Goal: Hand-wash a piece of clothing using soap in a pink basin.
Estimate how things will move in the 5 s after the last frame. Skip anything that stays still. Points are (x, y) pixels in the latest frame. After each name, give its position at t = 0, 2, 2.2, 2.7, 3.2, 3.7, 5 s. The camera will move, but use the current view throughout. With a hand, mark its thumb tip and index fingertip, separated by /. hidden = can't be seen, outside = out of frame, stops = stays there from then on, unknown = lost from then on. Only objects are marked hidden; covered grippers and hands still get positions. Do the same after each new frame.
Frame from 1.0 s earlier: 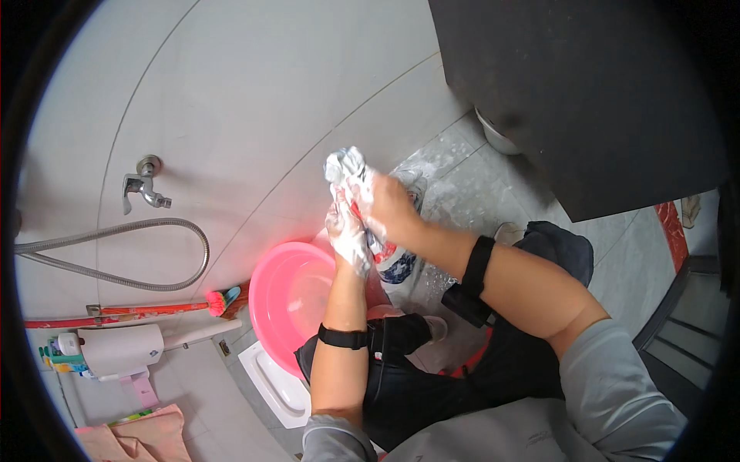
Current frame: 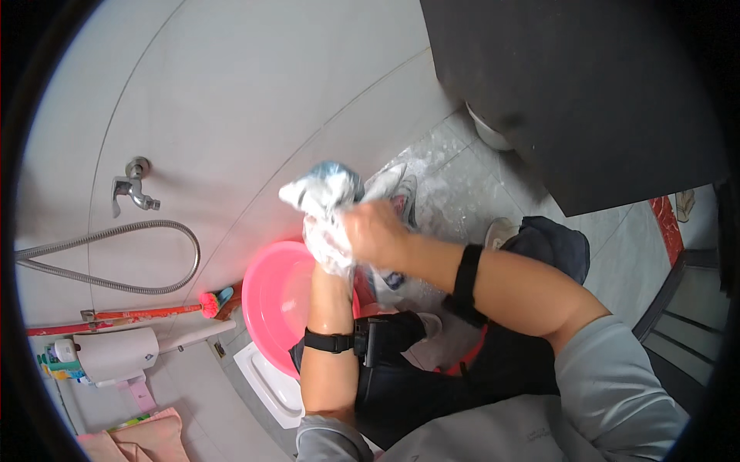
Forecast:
white printed garment: (333, 206) (362, 208) (362, 219) (342, 208) (367, 196) (341, 210) (345, 210)
left hand: (316, 209)/(334, 194) (332, 192)/(349, 179) (321, 185)/(343, 173) (281, 191)/(309, 174) (333, 189)/(363, 186) (323, 214)/(346, 198) (323, 195)/(351, 189)
right hand: (332, 221)/(346, 215) (336, 194)/(338, 179) (336, 185)/(346, 160) (331, 221)/(342, 199) (342, 208)/(350, 204) (317, 226)/(319, 220) (340, 215)/(348, 209)

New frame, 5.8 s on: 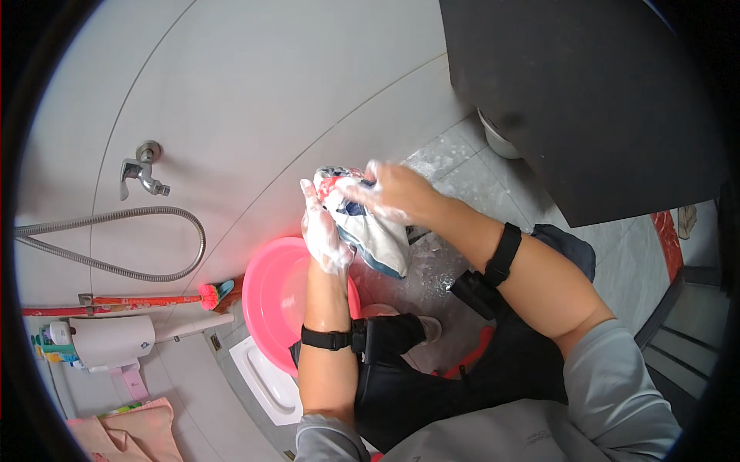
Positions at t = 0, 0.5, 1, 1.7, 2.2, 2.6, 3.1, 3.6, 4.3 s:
white printed garment: (362, 219) (362, 208) (346, 202) (357, 209) (378, 215) (373, 205) (345, 206) (356, 210) (358, 220)
left hand: (306, 184)/(339, 173) (330, 175)/(355, 169) (326, 186)/(327, 169) (332, 191)/(352, 183) (338, 180)/(364, 171) (339, 180)/(367, 169) (319, 182)/(339, 175) (325, 180)/(353, 172) (310, 178)/(341, 164)
right hand: (350, 186)/(374, 176) (354, 167)/(361, 168) (337, 213)/(351, 205) (354, 199)/(364, 202) (360, 179)/(373, 183) (360, 144)/(373, 156) (336, 218)/(347, 194) (351, 193)/(359, 191) (340, 211)/(331, 173)

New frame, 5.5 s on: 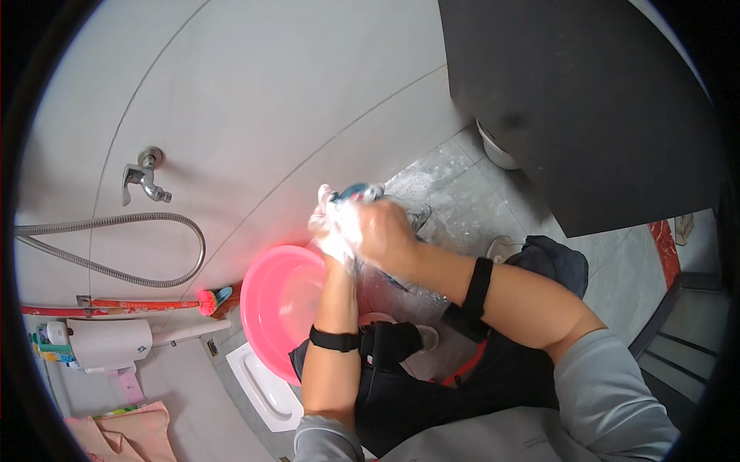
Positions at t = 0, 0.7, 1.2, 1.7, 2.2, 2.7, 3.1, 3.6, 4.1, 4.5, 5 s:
white printed garment: (353, 214) (388, 227) (388, 222) (379, 221) (371, 212) (387, 230) (389, 203) (384, 203) (378, 225) (376, 209) (371, 216)
left hand: (335, 194)/(347, 194) (354, 187)/(360, 179) (354, 194)/(363, 183) (344, 198)/(355, 189) (343, 195)/(370, 185) (342, 185)/(370, 177) (364, 195)/(370, 187) (335, 185)/(347, 174) (329, 200)/(351, 185) (334, 205)/(356, 193) (334, 190)/(361, 177)
right hand: (348, 206)/(358, 205) (369, 187)/(378, 182) (367, 185)/(375, 183) (358, 196)/(367, 192) (347, 217)/(357, 210) (367, 166)/(378, 174) (390, 128)/(382, 148) (377, 169)/(386, 144) (325, 205)/(340, 195) (329, 222)/(342, 206) (356, 168)/(373, 166)

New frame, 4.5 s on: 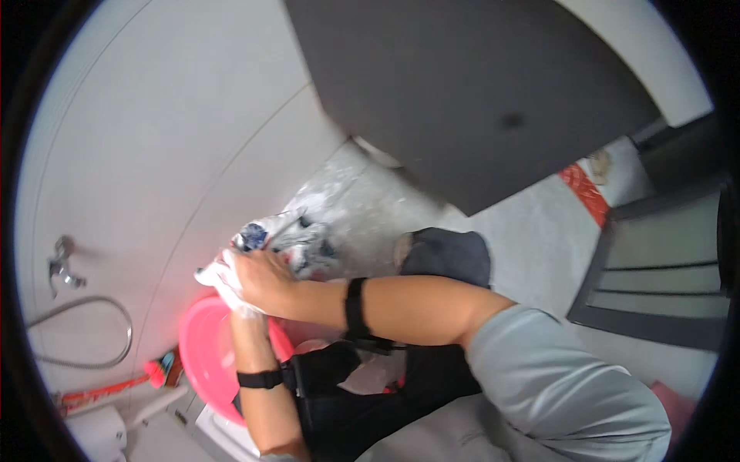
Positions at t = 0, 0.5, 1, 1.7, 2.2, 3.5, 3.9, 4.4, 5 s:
white printed garment: (264, 248) (259, 258) (236, 263) (233, 271) (238, 252) (269, 233) (260, 241) (278, 254) (276, 254)
left hand: (223, 255)/(240, 237) (218, 241)/(239, 221) (173, 251)/(200, 221) (164, 270)/(178, 239) (167, 268)/(180, 236) (270, 232)/(280, 220) (236, 244)/(262, 230) (247, 242)/(259, 228) (255, 241)/(256, 228)
right hand: (222, 275)/(231, 254) (233, 213)/(251, 206) (242, 214)/(252, 229) (251, 243)/(263, 243) (261, 186)/(270, 192) (264, 232)/(275, 223) (247, 252)/(262, 245) (259, 235)/(271, 235) (259, 233)/(269, 231)

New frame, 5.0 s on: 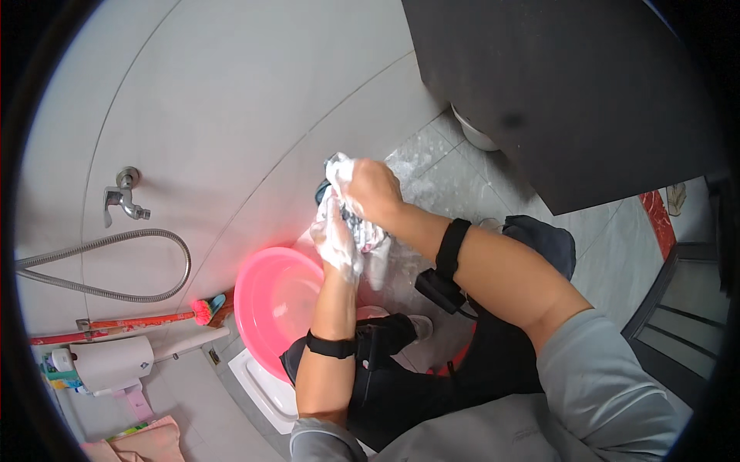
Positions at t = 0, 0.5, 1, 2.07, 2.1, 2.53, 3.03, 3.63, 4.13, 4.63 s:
white printed garment: (353, 214) (328, 197) (323, 206) (345, 217) (347, 220) (322, 211) (321, 214) (322, 205) (351, 206) (323, 202)
left hand: (333, 198)/(335, 185) (319, 190)/(334, 178) (284, 200)/(301, 186) (305, 200)/(320, 209) (306, 202)/(321, 213) (315, 198)/(336, 184) (315, 214)/(337, 203) (306, 201)/(327, 188) (322, 197)/(343, 182) (299, 196)/(323, 177)
right hand: (338, 189)/(349, 188) (320, 211)/(330, 209) (320, 214)/(311, 175) (328, 191)/(336, 189) (331, 185)/(340, 184) (312, 220)/(323, 214) (305, 227)/(316, 214) (307, 219)/(322, 204) (329, 195)/(338, 186) (314, 218)/(319, 203)

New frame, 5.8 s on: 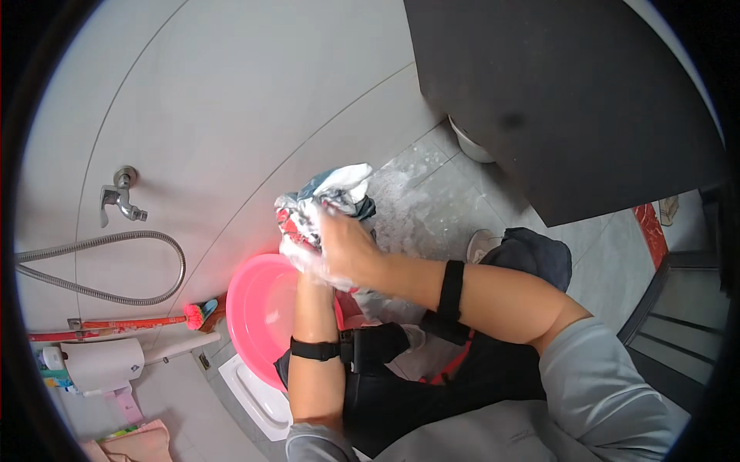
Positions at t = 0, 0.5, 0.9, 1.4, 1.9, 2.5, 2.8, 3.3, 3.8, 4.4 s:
white printed garment: (330, 214) (359, 220) (374, 225) (362, 203) (348, 200) (376, 202) (387, 183) (384, 180) (354, 191) (367, 193)
left hand: (311, 211)/(329, 196) (301, 198)/(313, 183) (323, 190)/(344, 185) (337, 201)/(357, 196) (324, 209)/(346, 202) (355, 192)/(362, 186) (377, 200)/(369, 185) (376, 203)/(374, 200) (312, 191)/(305, 188) (353, 203)/(363, 201)
right hand: (313, 216)/(326, 194) (323, 198)/(326, 191) (347, 178)/(351, 174) (342, 197)/(352, 188) (326, 210)/(338, 200) (371, 134)/(364, 145) (394, 112)/(382, 119) (397, 106)/(388, 113) (346, 160)/(372, 146) (352, 194)/(359, 193)

